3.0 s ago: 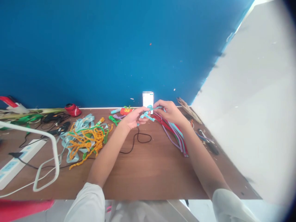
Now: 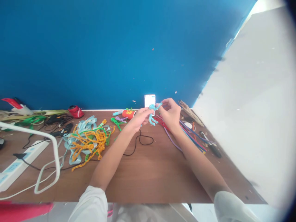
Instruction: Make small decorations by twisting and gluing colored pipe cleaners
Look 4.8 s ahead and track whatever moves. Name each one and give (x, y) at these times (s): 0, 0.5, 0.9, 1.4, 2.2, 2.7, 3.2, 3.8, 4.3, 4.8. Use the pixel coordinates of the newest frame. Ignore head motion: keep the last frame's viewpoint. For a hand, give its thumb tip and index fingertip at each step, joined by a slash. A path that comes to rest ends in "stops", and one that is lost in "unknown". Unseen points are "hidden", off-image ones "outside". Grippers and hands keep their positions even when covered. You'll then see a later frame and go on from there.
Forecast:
left hand: (156, 110)/(152, 114) (156, 110)/(152, 114) (152, 108)/(148, 112) (153, 108)/(149, 112) (150, 107)/(147, 111) (151, 108)/(147, 112) (152, 107)/(148, 112) (152, 107)/(149, 111) (152, 109)/(149, 115) (155, 107)/(152, 110)
right hand: (157, 104)/(160, 104) (161, 105)/(159, 106) (159, 108)/(159, 108) (159, 105)/(159, 105) (157, 107)/(155, 108) (155, 109)/(154, 106) (156, 108)/(157, 111) (156, 109)/(155, 105) (157, 110)/(151, 111) (154, 108)/(154, 111)

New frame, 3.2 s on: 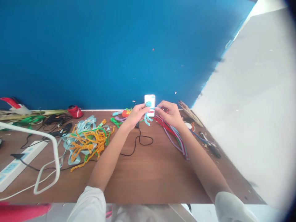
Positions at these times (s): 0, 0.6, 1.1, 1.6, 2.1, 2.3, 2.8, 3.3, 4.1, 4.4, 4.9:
left hand: (152, 108)/(148, 112) (152, 107)/(149, 111) (152, 110)/(149, 115) (155, 108)/(152, 110) (154, 109)/(149, 113) (151, 107)/(145, 111) (153, 108)/(146, 113) (153, 107)/(150, 110) (149, 104)/(144, 108) (152, 107)/(147, 112) (151, 106)/(144, 111)
right hand: (156, 109)/(157, 112) (156, 109)/(155, 105) (157, 111)/(151, 111) (154, 109)/(154, 111) (153, 111)/(154, 113) (153, 110)/(152, 106) (157, 111)/(153, 110) (154, 109)/(157, 115) (158, 107)/(154, 102) (156, 111)/(152, 110) (156, 111)/(154, 113)

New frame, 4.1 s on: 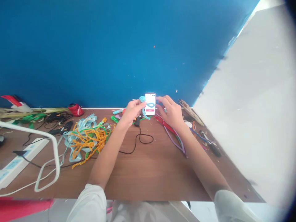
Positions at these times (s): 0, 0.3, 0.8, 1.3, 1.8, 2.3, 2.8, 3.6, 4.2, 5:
light blue pipe cleaner figure: (144, 106) (147, 107) (146, 107) (146, 108) (150, 106) (145, 104) (146, 109) (149, 107) (150, 108) (146, 104)
left hand: (148, 102)/(143, 107) (152, 105)/(146, 110) (150, 105)/(144, 110) (151, 106)/(145, 111) (153, 107)/(147, 111) (149, 102)/(144, 108) (151, 106)/(145, 113) (153, 105)/(147, 112) (148, 109)/(144, 113) (154, 106)/(152, 108)
right hand: (158, 105)/(154, 100) (156, 109)/(152, 109) (155, 110)/(154, 112) (155, 110)/(153, 112) (155, 108)/(156, 112) (153, 105)/(153, 106) (156, 109)/(151, 109) (153, 111)/(155, 113) (151, 110)/(154, 114) (152, 105)/(153, 114)

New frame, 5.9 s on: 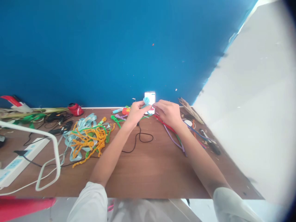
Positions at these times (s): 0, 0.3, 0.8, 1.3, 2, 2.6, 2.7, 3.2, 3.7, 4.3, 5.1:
light blue pipe cleaner figure: (147, 104) (145, 103) (144, 103) (145, 104) (153, 110) (148, 104) stops
left hand: (154, 106)/(152, 107) (152, 106)/(148, 109) (151, 104)/(146, 108) (151, 105)/(149, 108) (153, 112)/(151, 115) (151, 104)/(150, 111) (150, 103)/(148, 111) (153, 105)/(150, 110) (156, 106)/(155, 107) (159, 107)/(154, 110) (158, 108)/(153, 111)

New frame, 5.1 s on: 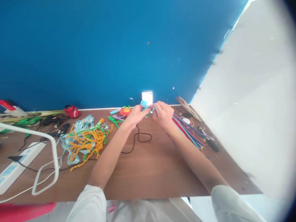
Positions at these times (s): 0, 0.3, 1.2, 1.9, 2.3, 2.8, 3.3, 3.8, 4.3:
light blue pipe cleaner figure: (145, 105) (147, 105) (149, 103) (154, 108) (157, 108) (152, 106) (146, 107) (155, 104) (157, 107)
left hand: (155, 108)/(150, 111) (154, 106)/(152, 108) (149, 107)/(148, 109) (150, 109)/(151, 108) (149, 108)/(152, 107) (150, 106)/(147, 111) (149, 106)/(146, 110) (148, 105)/(149, 105) (149, 107)/(152, 106)
right hand: (154, 106)/(152, 110) (156, 104)/(152, 106) (148, 105)/(150, 107) (152, 105)/(153, 108) (152, 108)/(152, 109) (150, 102)/(154, 108) (153, 109)/(150, 112) (154, 101)/(156, 106) (153, 105)/(155, 109)

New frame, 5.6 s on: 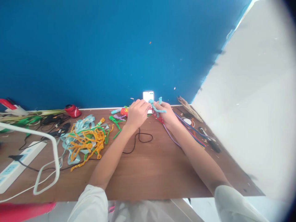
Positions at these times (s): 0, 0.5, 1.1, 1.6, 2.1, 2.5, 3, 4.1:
left hand: (150, 105)/(150, 108) (154, 108)/(150, 110) (149, 104)/(148, 101) (150, 109)/(155, 106) (150, 110)/(153, 106) (147, 109)/(151, 105) (146, 105)/(148, 104) (154, 106)/(153, 110)
right hand: (153, 101)/(154, 108) (158, 108)/(152, 108) (158, 98)/(159, 103) (154, 104)/(155, 109) (154, 104)/(155, 109) (154, 103)/(155, 108) (152, 103)/(152, 105) (156, 104)/(156, 104)

